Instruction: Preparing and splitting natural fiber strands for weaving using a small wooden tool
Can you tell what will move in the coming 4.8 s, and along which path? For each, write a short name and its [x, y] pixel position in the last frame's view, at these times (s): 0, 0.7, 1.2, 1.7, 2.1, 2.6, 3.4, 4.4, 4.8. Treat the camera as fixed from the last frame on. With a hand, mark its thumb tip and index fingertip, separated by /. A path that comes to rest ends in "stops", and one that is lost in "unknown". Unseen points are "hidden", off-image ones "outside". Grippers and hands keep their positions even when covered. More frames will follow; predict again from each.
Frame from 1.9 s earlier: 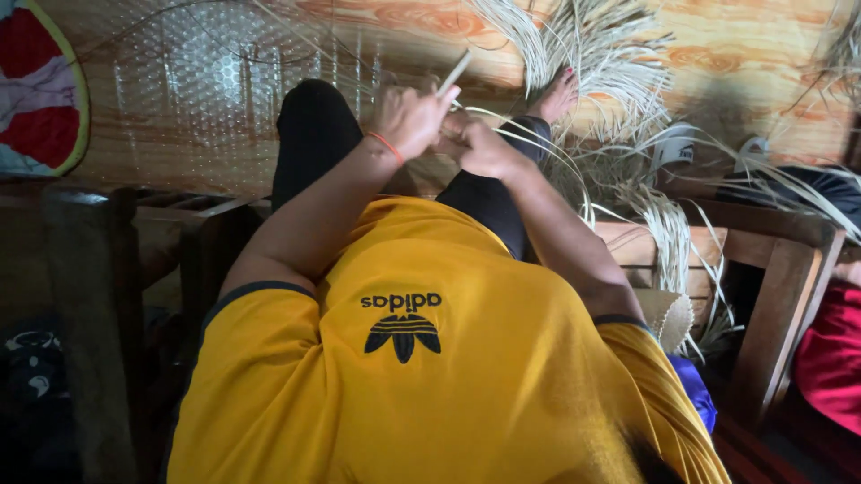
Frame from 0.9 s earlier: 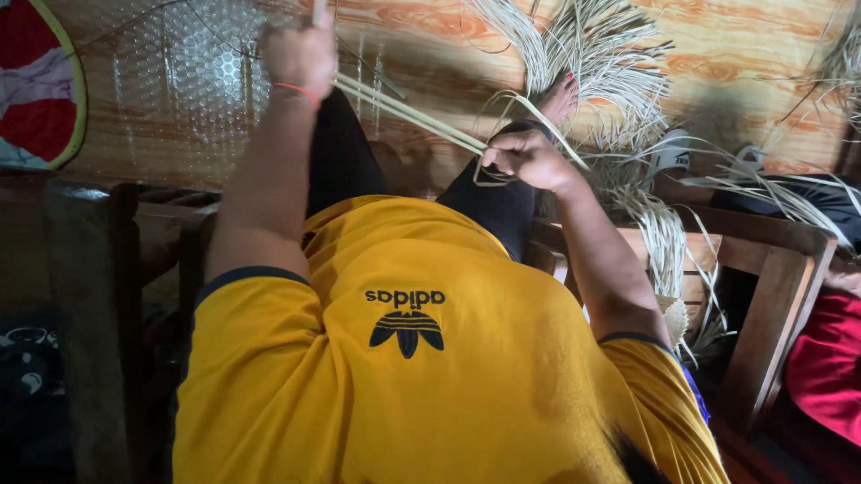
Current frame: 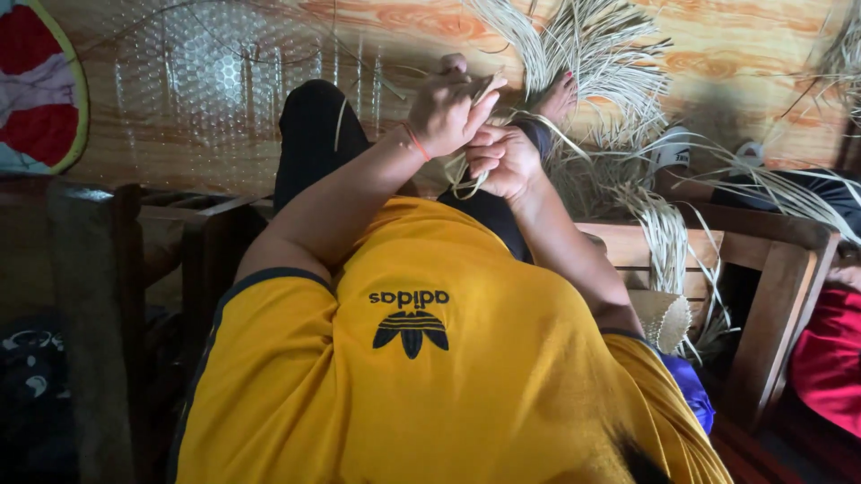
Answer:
small flat wooden tool: [482, 91] [408, 31] [266, 8] [389, 57] [503, 102] [422, 45] [445, 64] [358, 29] [323, 15]
long split pale fiber strands: [471, 168] [435, 131] [414, 158] [465, 122] [474, 136] [444, 152] [468, 128] [402, 61] [446, 90]
left hand: [496, 93]/[504, 78] [419, 46]/[407, 65] [275, 6]/[288, 20] [408, 61]/[414, 58] [505, 104]/[480, 138] [426, 67]/[422, 89] [437, 76]/[428, 88] outside [325, 14]/[332, 23]
right hand: [476, 127]/[486, 129] [450, 145]/[442, 153] [463, 201]/[463, 218] [477, 151]/[481, 166] [465, 166]/[469, 176] [469, 175]/[468, 190] [478, 152]/[477, 167] [561, 154]/[557, 166] [531, 143]/[515, 148]

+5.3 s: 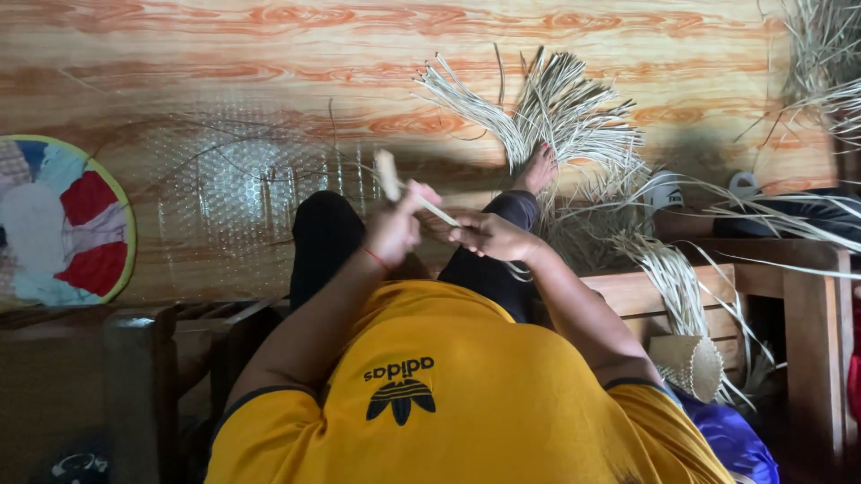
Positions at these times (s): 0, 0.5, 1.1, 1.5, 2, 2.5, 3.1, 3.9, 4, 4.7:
small flat wooden tool: [389, 179] [240, 123] [143, 87] [288, 137] [398, 175] [466, 200] [459, 199] [405, 185] [395, 181] [467, 174]
long split pale fiber strands: [441, 215] [393, 191] [350, 163] [368, 132] [443, 181] [452, 242] [440, 251] [463, 252] [476, 248] [533, 255]
left hand: [413, 186]/[431, 197] [268, 115]/[293, 114] [174, 71]/[220, 71] [204, 51]/[195, 54] [415, 173]/[429, 199] [470, 210]/[451, 231] [464, 211]/[446, 229] [410, 192]/[398, 215] [401, 190]/[392, 213] [469, 183]/[453, 201]
right hand: [451, 230]/[449, 239] [484, 242]/[480, 250] [487, 241]/[465, 233] [471, 212]/[464, 222] [460, 206]/[457, 220] [451, 249]/[444, 260] [446, 251]/[450, 265] [524, 264]/[513, 284] [575, 264]/[555, 283] [625, 250]/[630, 242]

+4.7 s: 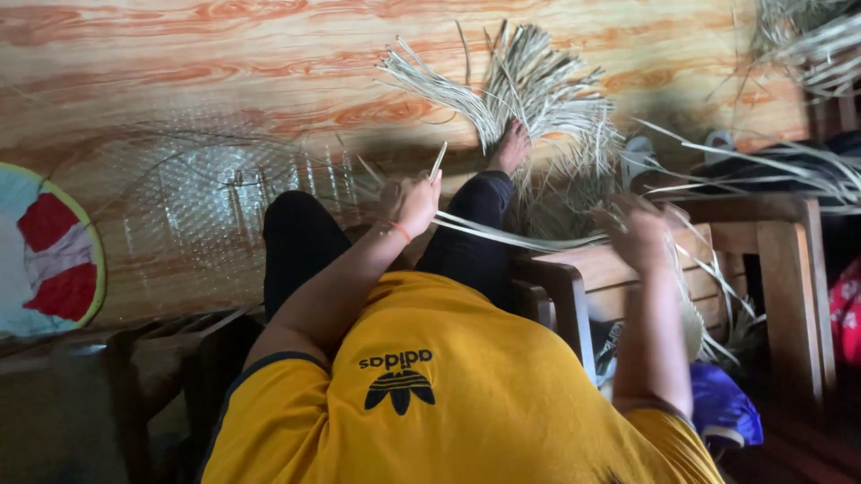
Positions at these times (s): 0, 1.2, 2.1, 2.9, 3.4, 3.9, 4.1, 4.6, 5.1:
small flat wooden tool: [437, 163] [438, 181] [372, 169] [438, 175] [437, 185] [368, 167] [361, 165] [278, 159] [288, 179]
long split pale fiber strands: [511, 238] [432, 231] [415, 234] [459, 252] [427, 236] [402, 228] stops
left hand: [440, 172]/[426, 191] [442, 190]/[426, 214] [379, 174]/[370, 196] [436, 185]/[423, 206] [437, 196]/[422, 211] [376, 176]/[373, 196] [365, 172]/[357, 194] [292, 178]/[285, 201] [293, 194]/[288, 209]
right hand: [602, 224]/[608, 216] [423, 237]/[425, 247] [451, 248]/[452, 264] [431, 232]/[425, 226] [424, 238]/[423, 248] [433, 241]/[434, 254] [440, 243]/[440, 256] [513, 243]/[510, 254] [523, 232]/[525, 234]

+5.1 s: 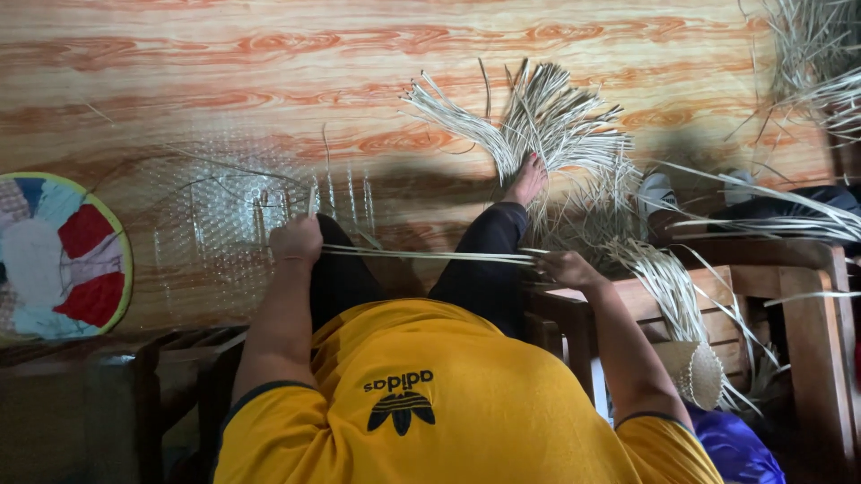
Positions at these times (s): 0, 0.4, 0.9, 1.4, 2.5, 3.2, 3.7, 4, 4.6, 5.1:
small flat wooden tool: [312, 202] [402, 181] [402, 169] hidden hidden hidden hidden hidden hidden [325, 195]
long split pale fiber strands: [424, 254] [451, 260] [412, 227] [444, 169] [330, 171] [396, 174] [398, 169] [348, 167] [338, 185] hidden
left hand: [316, 215]/[309, 230] [404, 191]/[388, 201] [407, 178]/[392, 192] [281, 163]/[300, 160] [140, 126]/[139, 122] [298, 111]/[304, 125] unknown
right hand: [537, 263]/[539, 266] [430, 236]/[424, 227] [400, 224]/[405, 242] [466, 200]/[461, 218] [504, 201]/[502, 219] [482, 231]/[481, 244] [456, 206]/[459, 220] [378, 173]/[385, 175] [375, 187]/[385, 179] [524, 135]/[524, 130]

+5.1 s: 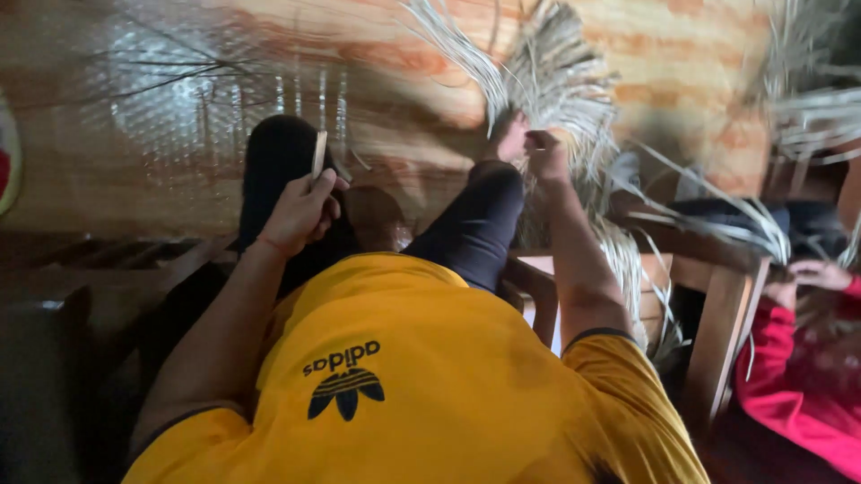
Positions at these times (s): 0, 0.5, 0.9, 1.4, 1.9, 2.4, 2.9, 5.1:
small flat wooden tool: [319, 157] [403, 164] [463, 199] [490, 261] [483, 258] [454, 210] [439, 187] [411, 90]
long pale fiber strand: hidden hidden hidden hidden hidden hidden [573, 213] [565, 197]
left hand: [330, 172]/[343, 186] [424, 178]/[424, 199] [485, 214]/[493, 219] [515, 278]/[522, 286] [505, 276]/[512, 284] [465, 224]/[465, 227] [450, 205]/[447, 212] [454, 114]/[472, 123]
right hand: [521, 135]/[522, 129] [512, 121]/[512, 114] [511, 122]/[508, 117] [528, 128]/[512, 116] [522, 131]/[529, 132] [560, 161]/[557, 162] [558, 203]/[550, 208] [829, 175]/outside

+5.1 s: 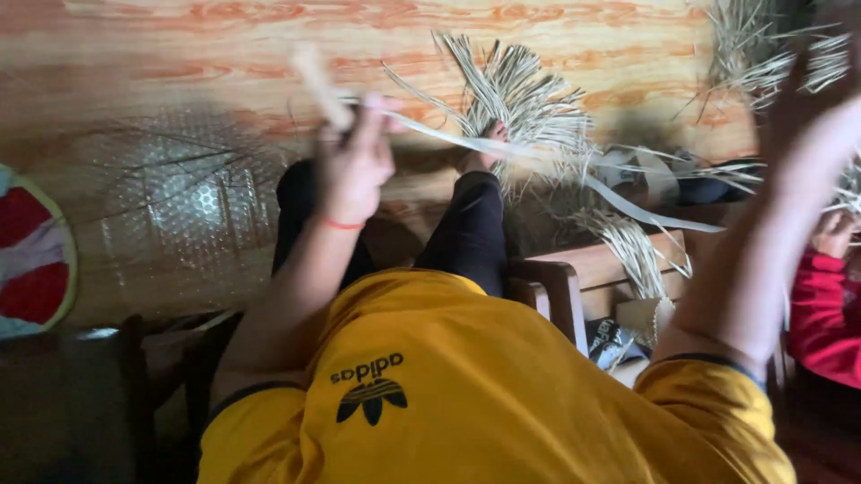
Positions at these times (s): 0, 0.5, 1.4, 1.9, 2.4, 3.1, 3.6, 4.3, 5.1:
small flat wooden tool: [323, 89] [435, 114] [550, 128] [491, 108] [453, 122] [330, 64] [377, 97] [430, 135] [464, 148]
long pale fiber strand: [518, 153] [468, 141] [568, 151] [536, 189] [474, 146] [421, 135] [411, 170] [417, 200] [450, 201]
left hand: [370, 98]/[395, 105] [465, 122]/[472, 155] [567, 140]/[574, 151] [526, 161]/[517, 178] [469, 129]/[463, 145] [383, 71]/[386, 78] [378, 109]/[380, 118] [422, 155]/[420, 156] [462, 168]/[451, 186]
right hand: [798, 47]/outside [475, 147]/[472, 148] [565, 167]/[570, 164] [532, 170]/[526, 181] [479, 147]/[470, 164] [455, 189]/[450, 200] [431, 192]/[436, 207] [429, 209]/[429, 218] [445, 206]/[443, 214]

